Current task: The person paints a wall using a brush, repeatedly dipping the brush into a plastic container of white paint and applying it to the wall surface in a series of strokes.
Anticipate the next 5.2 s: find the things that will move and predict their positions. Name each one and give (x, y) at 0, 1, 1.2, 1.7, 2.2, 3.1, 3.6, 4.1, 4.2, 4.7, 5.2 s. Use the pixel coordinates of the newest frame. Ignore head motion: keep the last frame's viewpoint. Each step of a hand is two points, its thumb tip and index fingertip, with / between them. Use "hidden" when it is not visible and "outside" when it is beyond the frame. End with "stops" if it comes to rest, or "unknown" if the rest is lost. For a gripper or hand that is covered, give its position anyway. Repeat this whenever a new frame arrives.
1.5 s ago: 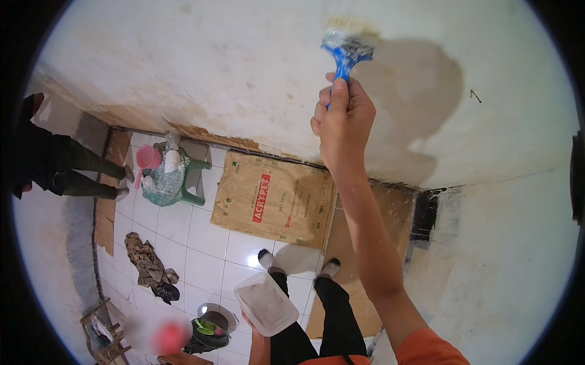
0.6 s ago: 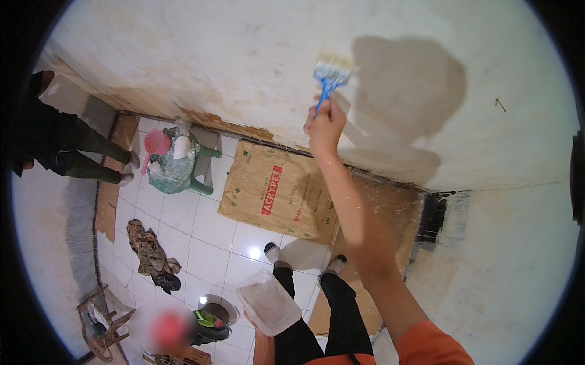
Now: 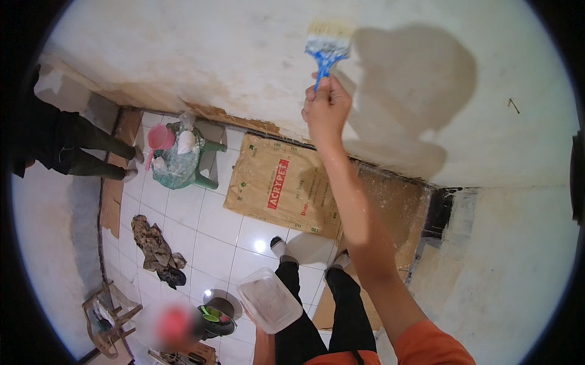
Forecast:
blue-handled paintbrush: (326, 57) (347, 112) (418, 76) (393, 116) (404, 118) (406, 140) (447, 114) (492, 136) (493, 139) (447, 161) (531, 254)
rectangular plastic paint container: hidden (277, 298) hidden hidden hidden (292, 299) (301, 302) (309, 304) (313, 304) (317, 305) (329, 306)
right hand: (321, 85)/(309, 86) (346, 123)/(339, 124) (408, 100)/(396, 99) (392, 131)/(384, 132) (399, 131)/(393, 134) (406, 146)/(400, 149) (438, 131)/(430, 133) (489, 154)/(481, 155) (487, 155)/(478, 155) (447, 166)/(444, 171) (521, 280)/(512, 274)

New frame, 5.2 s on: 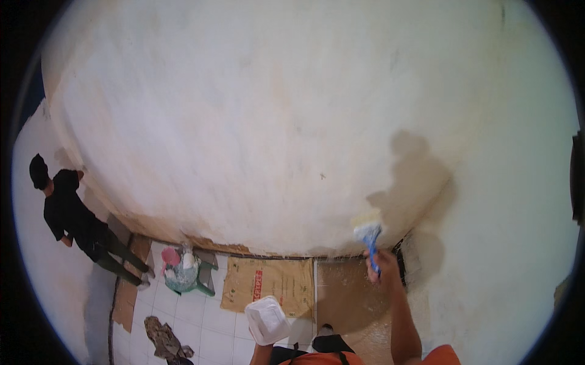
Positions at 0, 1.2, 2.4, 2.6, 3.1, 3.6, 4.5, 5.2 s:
blue-handled paintbrush: (369, 236) outside outside (257, 364) outside outside (203, 354) (175, 314)
rectangular plastic paint container: (267, 320) (276, 361) (271, 355) (256, 353) (240, 356) (226, 357) (220, 347) (194, 317)
left hand: (261, 320)/(263, 307) (263, 353)/(280, 346) (256, 341)/(275, 340) (242, 341)/(258, 340) (224, 345)/(239, 343) (211, 347)/(226, 343) (204, 336)/(217, 333) (177, 306)/(194, 304)
right hand: (373, 254)/(366, 257) outside outside/(275, 364) outside/(258, 364) outside outside/(219, 364) (201, 356)/(205, 354) (177, 317)/(177, 312)

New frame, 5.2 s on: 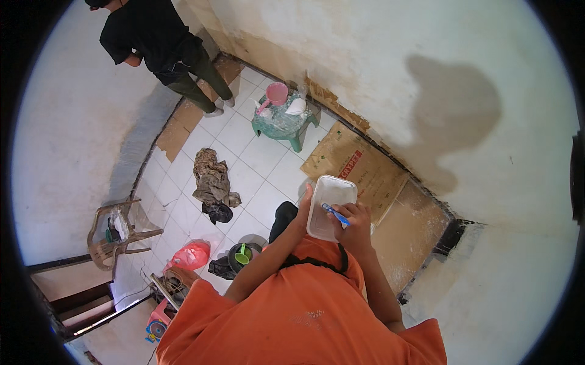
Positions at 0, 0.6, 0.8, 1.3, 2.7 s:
blue-handled paintbrush: (331, 211) (277, 164) (267, 155) (275, 145) (269, 139)
rectangular plastic paint container: (331, 207) (283, 167) (271, 163) (274, 151) (276, 134)
left hand: (314, 185)/(336, 189) (271, 147)/(288, 157) (263, 144)/(276, 155) (274, 134)/(279, 142) (276, 123)/(278, 124)
right hand: (333, 215)/(336, 209) (278, 168)/(280, 157) (265, 160)/(268, 150) (268, 153)/(274, 142) (268, 141)/(269, 142)

